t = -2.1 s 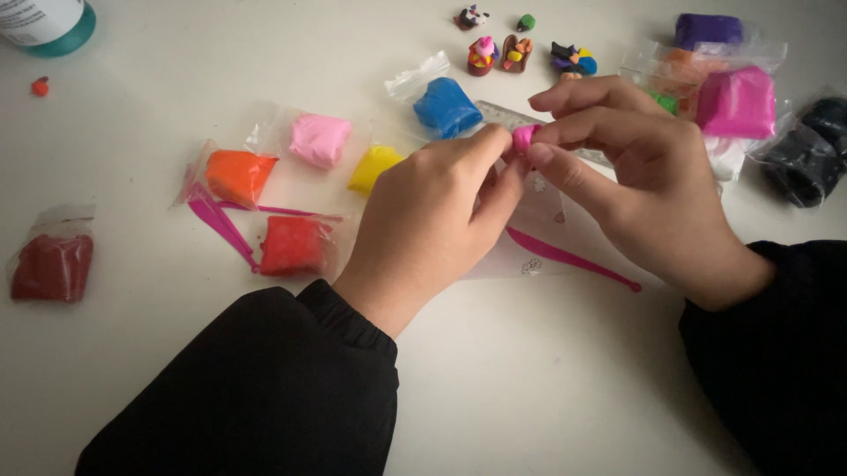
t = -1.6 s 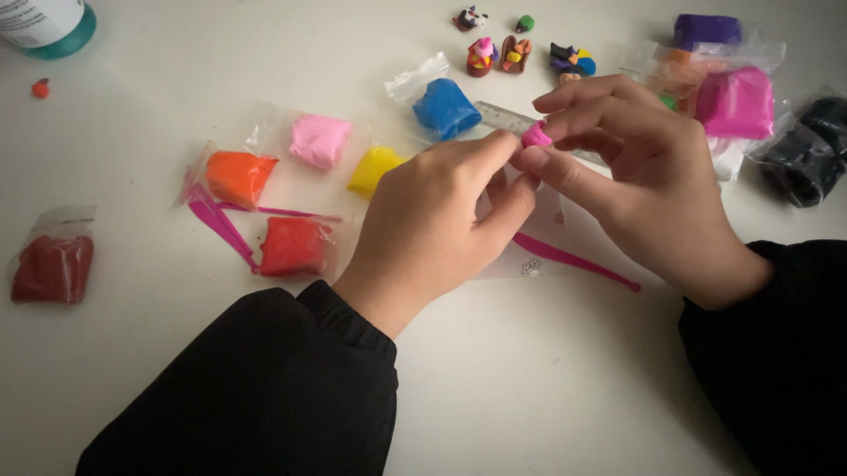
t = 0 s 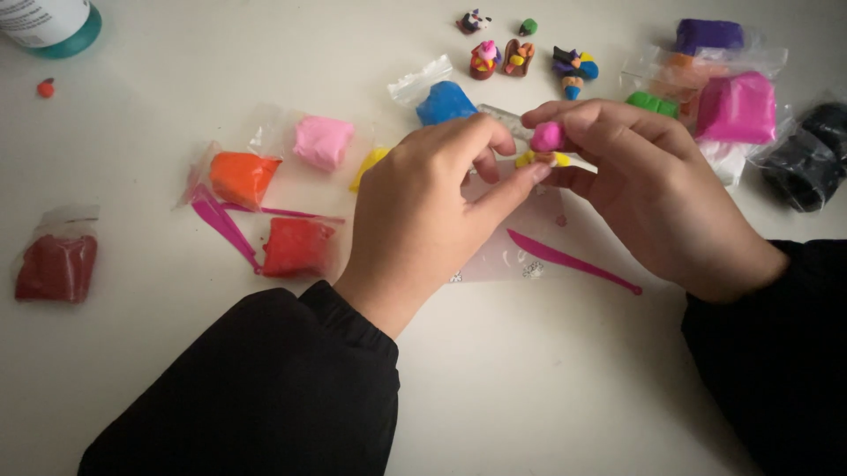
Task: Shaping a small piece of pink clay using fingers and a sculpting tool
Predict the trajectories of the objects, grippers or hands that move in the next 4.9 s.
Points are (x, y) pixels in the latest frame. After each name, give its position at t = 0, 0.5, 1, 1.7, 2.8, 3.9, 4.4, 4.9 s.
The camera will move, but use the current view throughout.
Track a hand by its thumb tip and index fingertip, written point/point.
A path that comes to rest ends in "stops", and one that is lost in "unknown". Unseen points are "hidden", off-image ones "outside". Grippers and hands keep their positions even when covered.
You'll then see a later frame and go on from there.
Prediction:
small piece of pink clay: (547, 138) (563, 142) (549, 146) (535, 133) (533, 138) (530, 151) (525, 153) (532, 141)
left hand: (543, 167)/(501, 165) (530, 145)/(511, 176) (544, 151)/(539, 183) (532, 142)/(519, 135) (539, 156)/(542, 122) (521, 137)/(535, 124) (514, 141)/(534, 124) (517, 133)/(530, 122)
right hand: (571, 119)/(536, 136) (577, 109)/(518, 136) (567, 135)/(531, 147) (553, 152)/(537, 142) (557, 123)/(527, 159) (545, 150)/(529, 147) (537, 158)/(529, 149) (539, 158)/(534, 149)

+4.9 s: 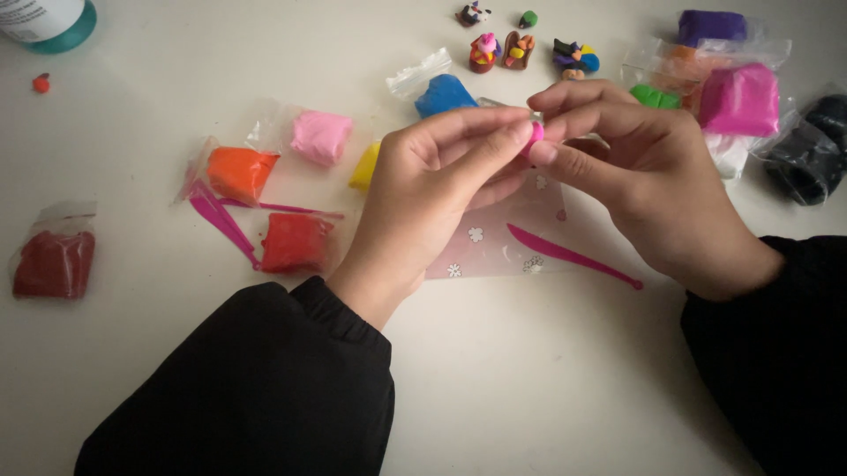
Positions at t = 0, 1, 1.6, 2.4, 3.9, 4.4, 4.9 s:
left hand: (518, 130)/(532, 119) (518, 125)/(530, 129) (521, 133)/(535, 127) (526, 115)/(535, 198) (530, 129)/(555, 158) (536, 146)/(535, 164) (518, 121)/(541, 153)
right hand: (540, 155)/(535, 145) (551, 141)/(537, 141) (545, 140)/(531, 139) (550, 134)/(535, 149) (549, 144)/(536, 142) (556, 136)/(541, 142) (541, 154)/(539, 139)

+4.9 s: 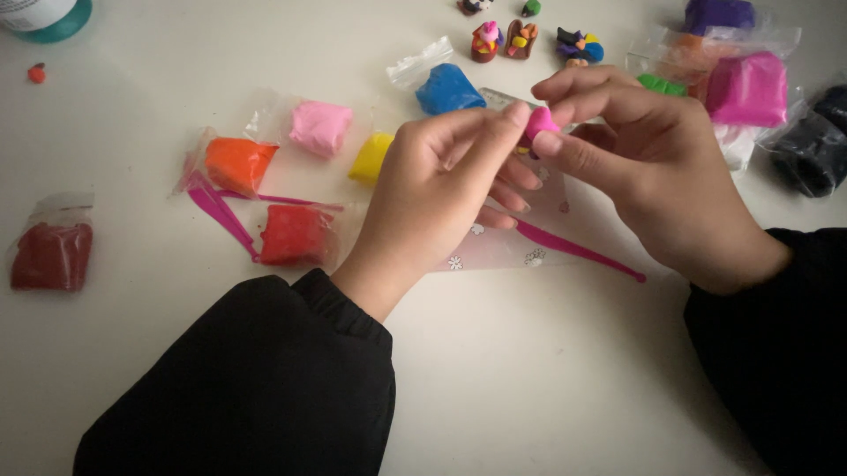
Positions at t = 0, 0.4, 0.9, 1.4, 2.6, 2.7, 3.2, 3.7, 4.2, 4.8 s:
small piece of pink clay: (540, 126) (545, 132) (546, 124) (556, 127) (561, 115) (558, 115) (552, 113) (554, 117) (552, 116) (554, 110)
left hand: (520, 111)/(544, 144) (533, 117)/(548, 167) (525, 111)/(533, 181) (539, 121)/(554, 168) (545, 128)/(520, 190) (542, 127)/(528, 188) stops
right hand: (543, 146)/(542, 130) (549, 151)/(542, 133) (542, 153)/(544, 127) (550, 155)/(557, 133) (558, 134)/(548, 126) stops

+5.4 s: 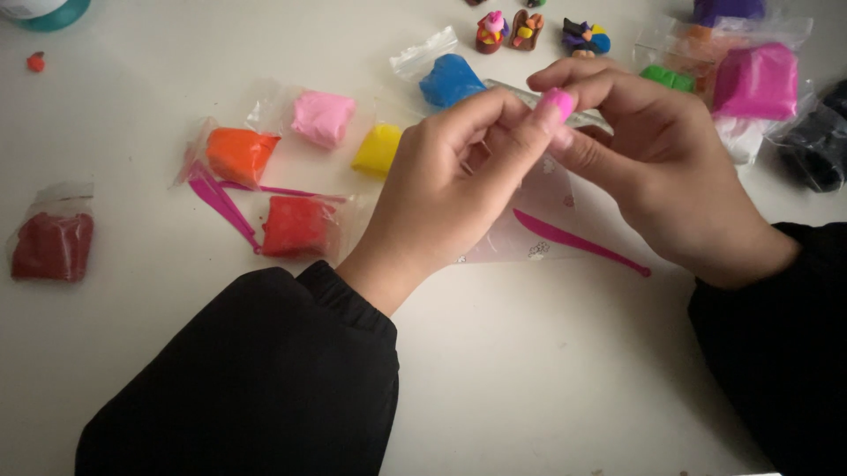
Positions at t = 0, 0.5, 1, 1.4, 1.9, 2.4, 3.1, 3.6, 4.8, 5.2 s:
left hand: (554, 112)/(547, 166) (549, 114)/(534, 178) (544, 115)/(527, 177) (541, 111)/(539, 137) (557, 140)/(551, 101) (550, 133)/(558, 91) (542, 137)/(554, 88) (545, 137)/(559, 87) (540, 114)/(550, 81) (534, 109)/(557, 94)
right hand: (554, 134)/(548, 120) (546, 156)/(546, 119) (565, 120)/(551, 116) (562, 115)/(549, 123) (565, 106)/(559, 123) (564, 112)/(553, 122) (556, 121)/(555, 118) (556, 116)/(546, 119) (560, 113)/(551, 108) (550, 132)/(548, 110)

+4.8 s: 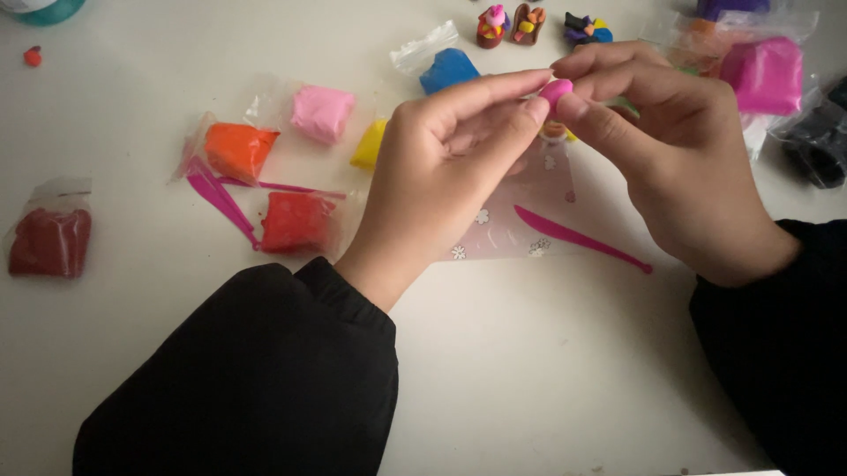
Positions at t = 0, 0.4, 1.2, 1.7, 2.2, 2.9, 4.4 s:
left hand: (542, 109)/(552, 75) (536, 103)/(560, 88) (528, 95)/(556, 112) (537, 111)/(566, 110) (535, 106)/(562, 111) (534, 107)/(548, 88) (525, 96)/(549, 67)
right hand: (562, 108)/(554, 103) (552, 126)/(550, 105) (545, 138)/(551, 105) (550, 128)/(560, 105) (552, 122)/(562, 102) (543, 128)/(555, 98) (591, 82)/(600, 80)

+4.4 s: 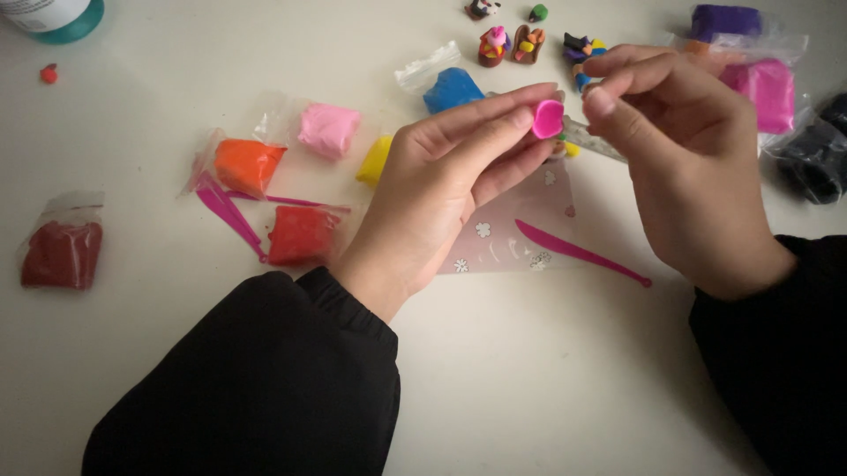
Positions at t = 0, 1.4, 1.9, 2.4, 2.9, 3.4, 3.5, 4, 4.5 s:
small piece of pink clay: (548, 119) (527, 110) (531, 106) (528, 103) (533, 114) (553, 148) (554, 149) stops
pink plastic sculpting knife: (582, 253) (582, 253) (577, 243) (584, 174) (610, 135) (650, 112) (650, 107) (647, 122) (634, 131)
left hand: (526, 116)/(549, 87) (503, 119)/(525, 86) (510, 112)/(529, 84) (511, 109)/(527, 78) (515, 119)/(536, 87) (536, 152)/(561, 121) (534, 151)/(561, 123) (537, 149)/(561, 121) (537, 150)/(559, 129)
right hand: (590, 101)/(598, 100) (567, 245)/(574, 219) (564, 244)/(567, 243) (569, 180)/(570, 168) (576, 133)/(588, 126) (558, 146)/(641, 140) (561, 147)/(643, 139) (562, 141)/(657, 167) (567, 149)/(649, 172)

